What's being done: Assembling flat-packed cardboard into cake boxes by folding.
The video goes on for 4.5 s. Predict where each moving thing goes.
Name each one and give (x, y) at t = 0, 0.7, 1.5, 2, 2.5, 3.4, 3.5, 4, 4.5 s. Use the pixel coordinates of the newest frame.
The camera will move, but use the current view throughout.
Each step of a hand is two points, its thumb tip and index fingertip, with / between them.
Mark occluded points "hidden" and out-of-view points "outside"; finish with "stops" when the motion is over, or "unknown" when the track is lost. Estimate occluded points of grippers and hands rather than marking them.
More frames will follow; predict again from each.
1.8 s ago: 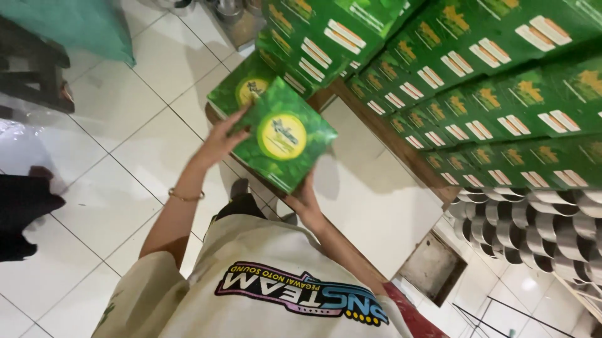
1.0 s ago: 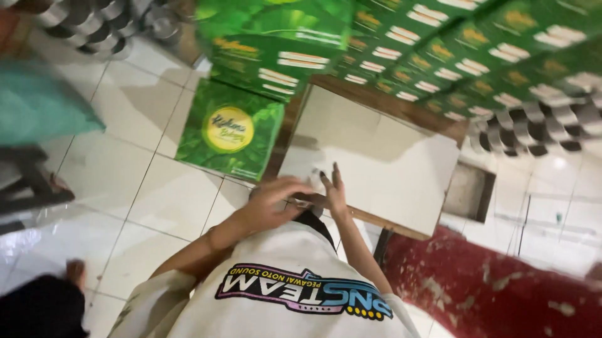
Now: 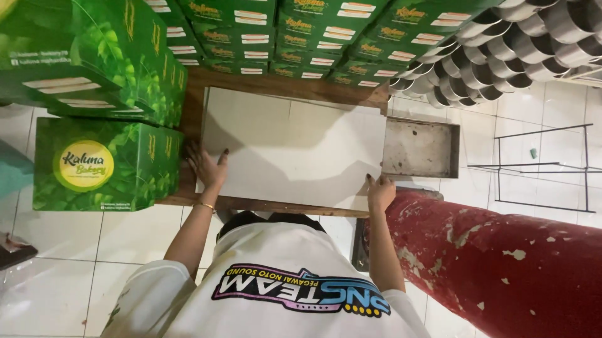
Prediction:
green and white cardboard box blank: (293, 148) (287, 148) (283, 149) (277, 150) (268, 151) (276, 151) (276, 151) stops
left hand: (228, 152)/(200, 140) (232, 153)/(203, 139) (233, 150)/(203, 137) (235, 151)/(201, 136) (274, 142)/(276, 139) (269, 140)/(275, 122) (273, 140)/(278, 123) (283, 152)/(276, 126) (286, 154)/(279, 127)
right hand: (368, 175)/(379, 178) (339, 169)/(366, 151) (361, 152)/(369, 151) (348, 150)/(354, 151) (293, 155)/(303, 127) (285, 156)/(299, 135) (284, 157)/(297, 134) (294, 139)/(306, 127) (299, 124)/(310, 121)

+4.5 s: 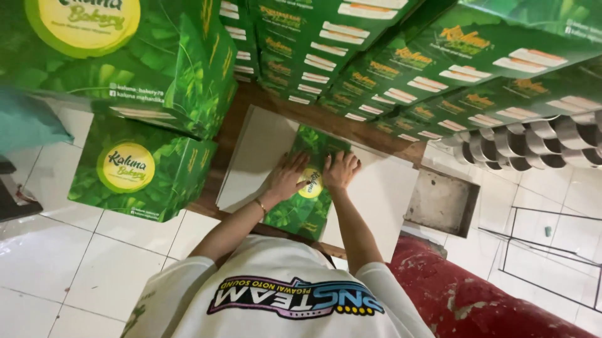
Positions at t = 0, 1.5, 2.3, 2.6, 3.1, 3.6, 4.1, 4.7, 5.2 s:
green and white cardboard box blank: (296, 178) (326, 179) (285, 162) (284, 162) (284, 161) (305, 169) (310, 177) (323, 188) (336, 191)
left hand: (306, 183)/(306, 154) (319, 209)/(325, 194) (266, 228)/(265, 209) (262, 201)/(262, 200) (264, 197)/(263, 197) (291, 220)/(292, 207) (291, 216)/(296, 207) (316, 238)/(322, 234) (276, 157)/(259, 139)
right hand: (326, 154)/(338, 153) (373, 208)/(363, 195) (287, 194)/(307, 191) (308, 212)/(326, 173) (313, 211)/(330, 169) (339, 188)/(341, 180) (345, 194)/(344, 190) (345, 201)/(368, 192) (384, 223)/(408, 218)

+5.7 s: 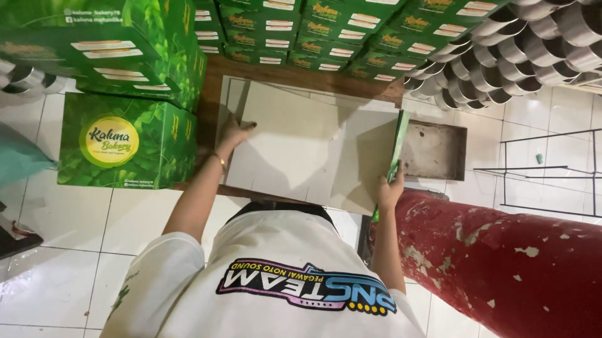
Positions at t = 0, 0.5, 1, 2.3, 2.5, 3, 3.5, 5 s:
green and white cardboard box blank: (318, 150) (312, 151) (302, 149) (315, 154) (312, 155) stops
left hand: (253, 125)/(235, 117) (239, 142)/(230, 152) (234, 138)/(238, 138) (270, 135)/(248, 117) (278, 133)/(246, 120) (267, 139)/(254, 115) (263, 137)/(245, 117) (265, 146)/(243, 135)
right hand: (383, 175)/(401, 159) (385, 171)/(384, 162) (379, 166)/(376, 162) (373, 167)/(378, 163) (369, 167)/(375, 159) (367, 160)/(374, 155) (368, 157)/(375, 151) (365, 161)/(388, 151)

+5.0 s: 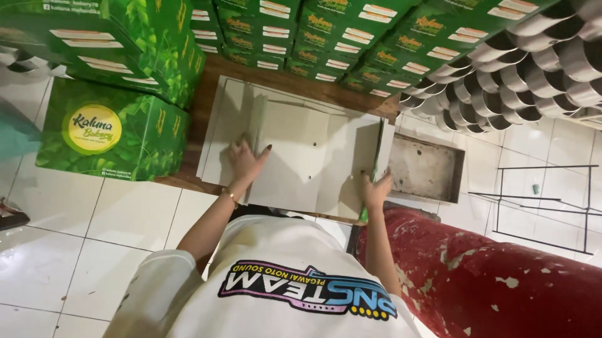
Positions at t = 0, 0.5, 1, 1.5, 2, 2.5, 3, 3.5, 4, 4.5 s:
green and white cardboard box blank: (314, 160) (317, 163) (337, 162) (319, 157) (312, 159) (305, 157) (305, 168) (296, 162) stops
left hand: (269, 151)/(248, 138) (258, 155)/(251, 147) (321, 173)/(309, 141) (256, 162)/(263, 140) (266, 161)/(260, 140) (238, 140)/(235, 130) (247, 127)/(247, 118) (242, 129)/(240, 132) (235, 123)/(240, 121) (248, 121)/(247, 120)
right hand: (366, 175)/(390, 167) (294, 187)/(299, 164) (302, 181)/(304, 169) (382, 173)/(408, 166) (341, 176)/(360, 168) (326, 153)/(335, 137) (260, 125)/(263, 100) (245, 119)/(241, 112) (240, 141)/(239, 128) (269, 116)/(270, 89)

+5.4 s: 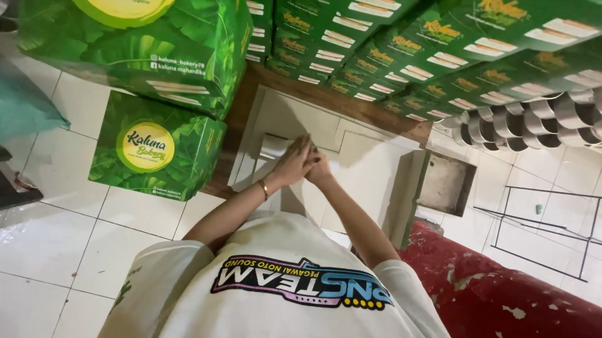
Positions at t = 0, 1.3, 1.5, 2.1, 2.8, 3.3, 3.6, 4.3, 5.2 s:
green and white cardboard box blank: (334, 192) (311, 189) (309, 191) (309, 187) (308, 186) (307, 182) (309, 181) (312, 179) (334, 175)
left hand: (316, 160)/(308, 136) (274, 146)/(277, 143) (312, 160)/(319, 144) (323, 154)/(323, 154) (322, 158)/(327, 155) (363, 203)/(356, 168) (363, 201)/(355, 169) (353, 201)/(356, 168) (423, 319)/(417, 281)
right hand: (301, 164)/(300, 142) (322, 179)/(313, 169) (320, 175)/(316, 163) (357, 171)/(363, 139) (362, 187)/(357, 176) (357, 196)/(355, 181) (372, 186)/(374, 170) (406, 176)/(396, 167) (425, 175)/(426, 159)

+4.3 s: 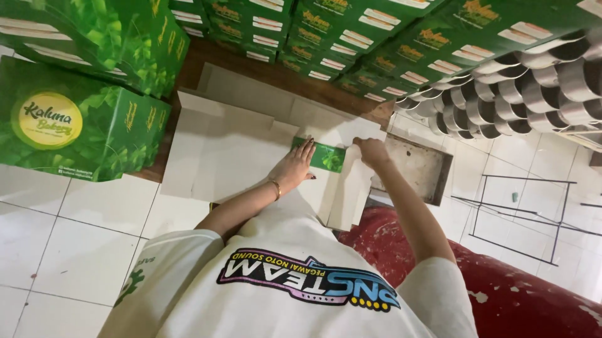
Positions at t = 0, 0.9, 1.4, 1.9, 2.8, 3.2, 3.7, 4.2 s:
green and white cardboard box blank: (271, 160) (295, 156) (291, 159) (286, 162) (280, 153) stops
left hand: (312, 179)/(312, 144) (329, 249)/(323, 211) (209, 162)/(193, 162) (217, 162)/(221, 161) (217, 154)/(216, 158) (213, 152)/(216, 129) (228, 165)/(215, 130) (228, 164)/(205, 130)
right hand: (365, 152)/(355, 144) (383, 150)/(383, 134) (251, 180)/(245, 167) (225, 188)/(214, 164) (236, 191)/(240, 167) (230, 159)/(238, 150) (231, 154)/(243, 134) (230, 155)/(227, 135)

